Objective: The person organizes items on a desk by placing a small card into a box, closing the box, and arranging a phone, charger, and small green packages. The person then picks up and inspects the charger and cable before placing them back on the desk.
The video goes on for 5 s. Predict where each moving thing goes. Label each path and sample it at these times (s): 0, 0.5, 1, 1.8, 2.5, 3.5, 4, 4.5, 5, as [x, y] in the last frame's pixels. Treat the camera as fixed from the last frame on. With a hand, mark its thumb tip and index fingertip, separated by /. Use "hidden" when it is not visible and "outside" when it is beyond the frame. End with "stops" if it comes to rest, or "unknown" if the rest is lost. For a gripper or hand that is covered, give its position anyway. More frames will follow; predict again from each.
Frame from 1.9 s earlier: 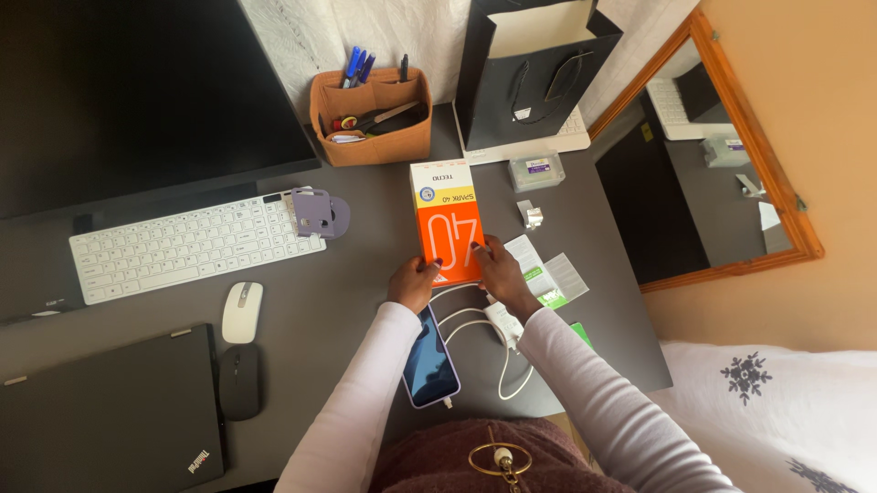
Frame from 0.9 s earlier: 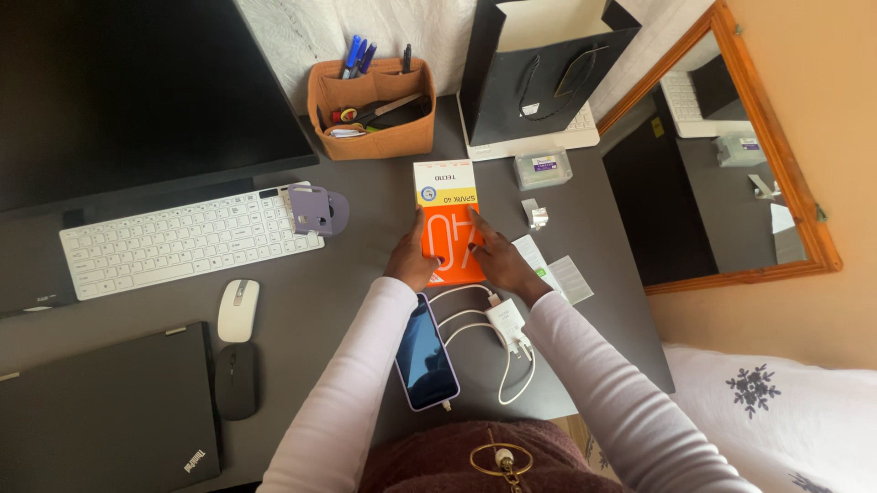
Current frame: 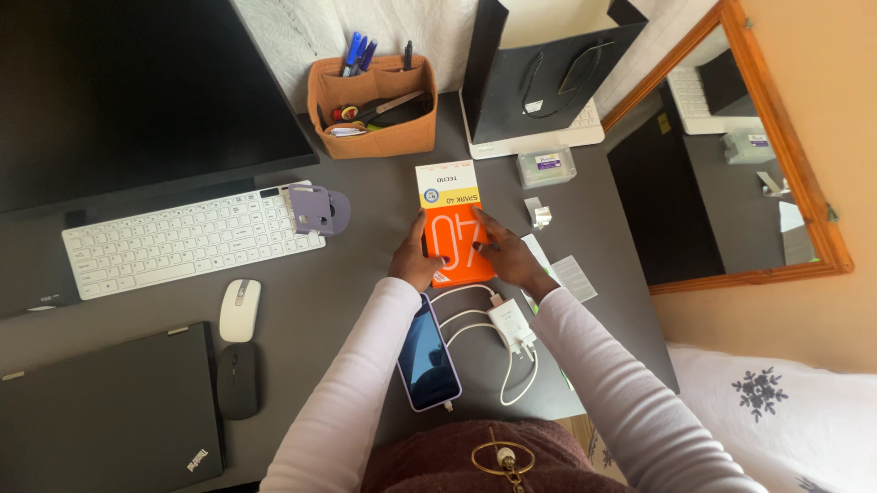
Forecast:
smartphone in purple case: [428, 355] [428, 355] [417, 339] [411, 336] [377, 323] [403, 310] [409, 313] [412, 312] [404, 320]
white charger plug: [511, 323] [511, 323] [506, 315] [497, 323] [480, 333] [481, 331] [486, 335] [490, 344] [495, 341]
left hand: [443, 261]/[420, 210] [440, 283]/[400, 239] [455, 357]/[383, 306] [445, 362]/[391, 311] [409, 350]/[350, 293] [430, 333]/[383, 280] [443, 345]/[387, 294] [446, 349]/[392, 294] [487, 314]/[452, 271]
right hand: [476, 246]/[475, 205] [494, 262]/[502, 226] [486, 332]/[511, 288] [490, 349]/[514, 300] [470, 350]/[495, 309] [467, 340]/[496, 299] [468, 340]/[499, 300] [473, 331]/[507, 301] [564, 317]/[605, 292]

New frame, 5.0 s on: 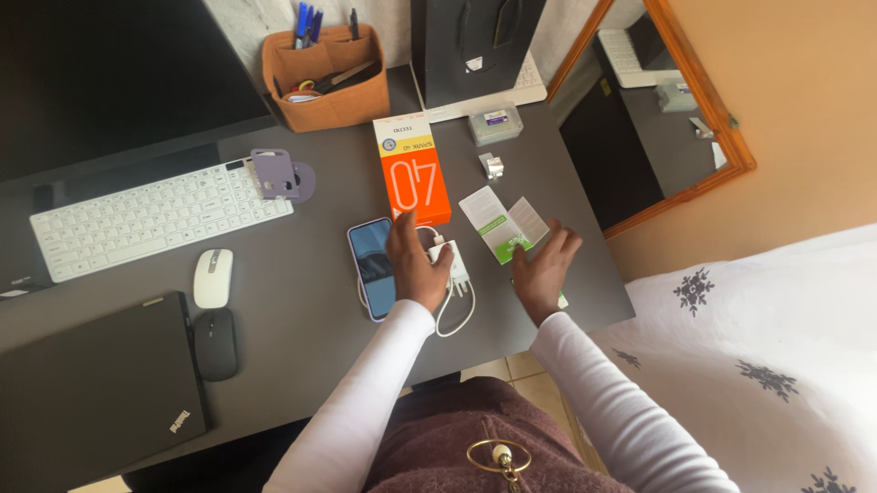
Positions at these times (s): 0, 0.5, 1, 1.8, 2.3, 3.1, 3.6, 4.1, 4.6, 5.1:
green and white folding leaflet: [503, 226] [492, 225] [489, 224] [494, 227] [503, 237] [496, 231] [479, 212] [461, 196] stops
green SIM card pack: [562, 300] [562, 300] [562, 300] [562, 300] [562, 300] [562, 300] [562, 300] [562, 300] [562, 300] [538, 283]
left hand: [449, 248]/[412, 209] [490, 249]/[474, 225] [490, 244]/[475, 217] [483, 224]/[470, 218] [490, 254]/[490, 242] [493, 266]/[481, 242] [441, 255]/[433, 213] [427, 256]/[418, 213] [424, 256]/[415, 214] [459, 265]/[452, 225]
right hand: [521, 249]/[553, 219] [523, 250]/[533, 221] [515, 256]/[512, 234] [502, 268]/[513, 238] [503, 265]/[520, 230] [503, 264]/[496, 245] [484, 243]/[483, 218] [465, 241]/[462, 208] [483, 244]/[482, 217] [527, 282]/[527, 262]

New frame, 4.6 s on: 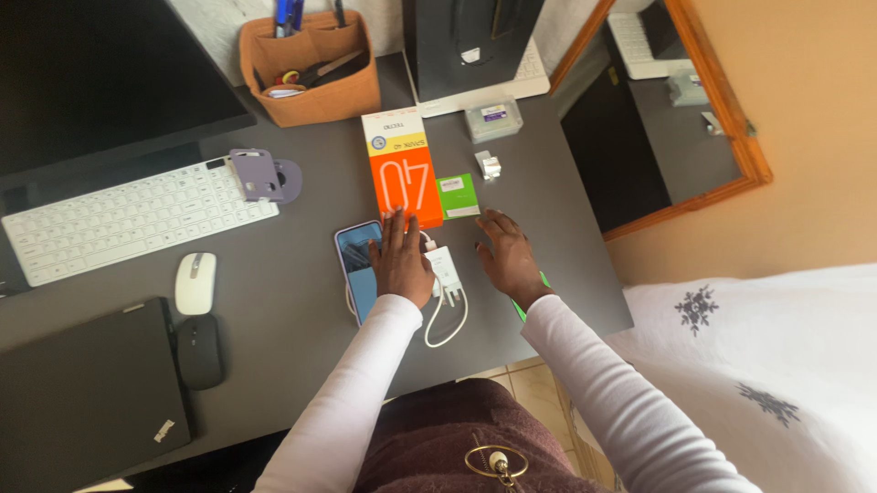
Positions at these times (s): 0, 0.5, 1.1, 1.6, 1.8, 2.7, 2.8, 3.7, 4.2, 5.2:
green SIM card pack: [532, 297] [533, 299] [521, 281] [491, 258] [483, 251] [475, 247] [476, 247] [483, 249] stops
left hand: [420, 260]/[411, 216] [456, 269]/[449, 228] [442, 273]/[430, 234] [429, 275]/[409, 239] [435, 281]/[393, 244] [419, 287]/[376, 255] [417, 287]/[375, 254] [416, 311]/[368, 261] [412, 315]/[367, 260] [399, 306]/[341, 264]
right hand: [482, 247]/[481, 218] [526, 287]/[526, 267] [514, 300]/[518, 284] [483, 275]/[488, 255] [475, 273]/[483, 244] [467, 268]/[475, 235] [464, 266]/[473, 235] [427, 296]/[443, 242] [428, 297]/[439, 245] [458, 277]/[452, 247]

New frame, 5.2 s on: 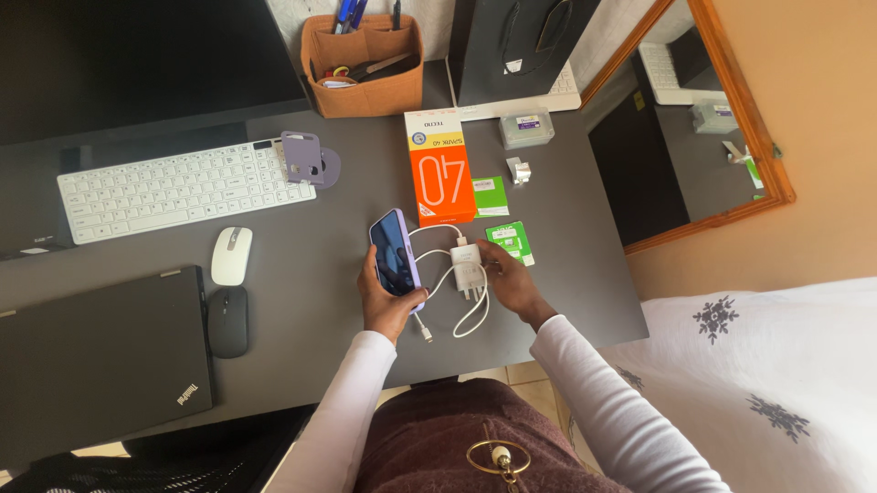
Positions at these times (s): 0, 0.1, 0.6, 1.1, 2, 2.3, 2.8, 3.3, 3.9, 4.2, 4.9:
smartphone in purple case: [396, 257] [394, 258] [389, 261] [369, 259] [358, 261] stops
left hand: [424, 293]/[371, 248] [423, 294]/[369, 248] [412, 289]/[358, 252] [400, 298]/[348, 245] [388, 297]/[350, 254] [390, 294]/[360, 256] [423, 250]/[424, 244] [447, 245]/[453, 251] [445, 238]/[450, 240] stops
right hand: [482, 271]/[477, 242] [492, 254]/[483, 242] [458, 281]/[477, 253] [457, 282]/[479, 250] [453, 287]/[477, 251] [458, 289]/[484, 256] [455, 288]/[473, 258] [439, 284]/[454, 263] [446, 257]/[449, 261] stops

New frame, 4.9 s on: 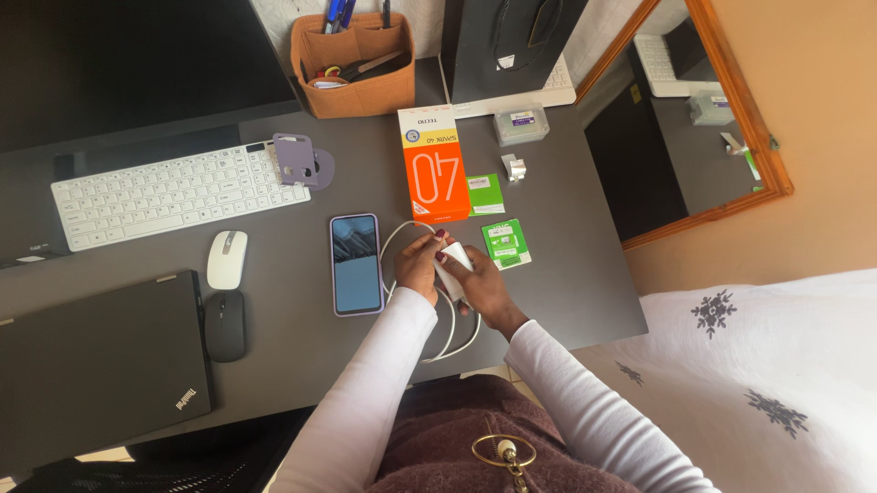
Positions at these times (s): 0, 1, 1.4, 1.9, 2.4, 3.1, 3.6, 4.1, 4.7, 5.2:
white charger plug: [454, 267] [456, 262] [457, 267] [499, 240] [469, 245] [448, 233] [441, 240] [441, 241] [445, 243] [452, 240]
left hand: [440, 234]/[444, 235] [438, 228]/[445, 233] [430, 223]/[433, 225] [446, 252]/[447, 246] [442, 228]/[453, 231] [430, 233]/[425, 216] [424, 232]/[425, 220] [424, 233]/[426, 221] [428, 236]/[427, 224] [414, 233]/[420, 225]
right hand: [442, 255]/[444, 261] [443, 251]/[449, 259] [448, 256]/[449, 260] [485, 241]/[502, 231] [459, 260]/[461, 222] [464, 249]/[459, 230] [453, 258]/[452, 229] [454, 259]/[452, 231] [459, 254]/[457, 232] [467, 250]/[464, 234]

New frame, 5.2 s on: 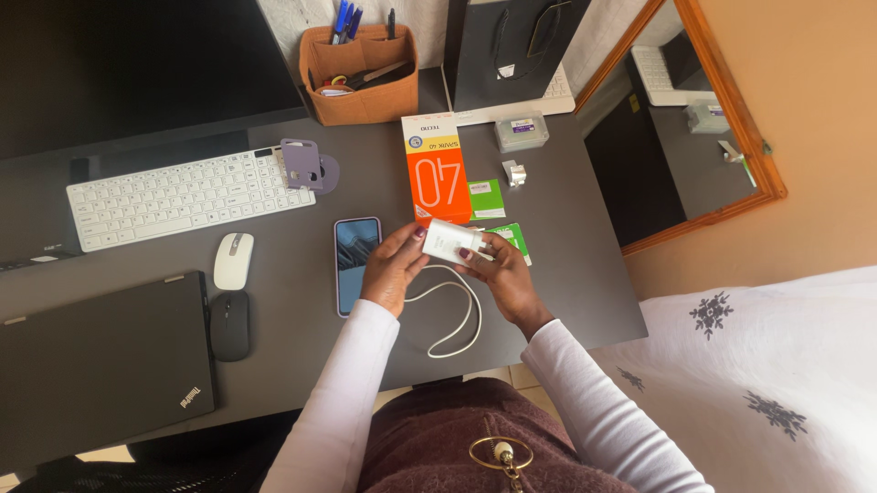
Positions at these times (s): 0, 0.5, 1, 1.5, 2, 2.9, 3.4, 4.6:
white charger plug: [452, 242] [473, 237] [476, 244] [487, 242] [506, 239] [495, 244] [480, 250] [468, 256]
white USB cable: [447, 283] [447, 283] [445, 283] [453, 277] [452, 274] [448, 256] [432, 260] [428, 269]
left hand: [415, 235]/[421, 228] [430, 303]/[403, 240] [428, 297]/[407, 236] [422, 276]/[424, 248] [419, 267]/[422, 250] [413, 251]/[425, 226] [422, 244]/[437, 241] [413, 236]/[410, 230]
right hand: [467, 252]/[464, 237] [481, 255]/[490, 239] [485, 258]/[492, 245] [497, 254]/[503, 245] [514, 252]/[518, 245] [476, 272]/[477, 236] [464, 272]/[465, 240] [446, 272]/[453, 250]

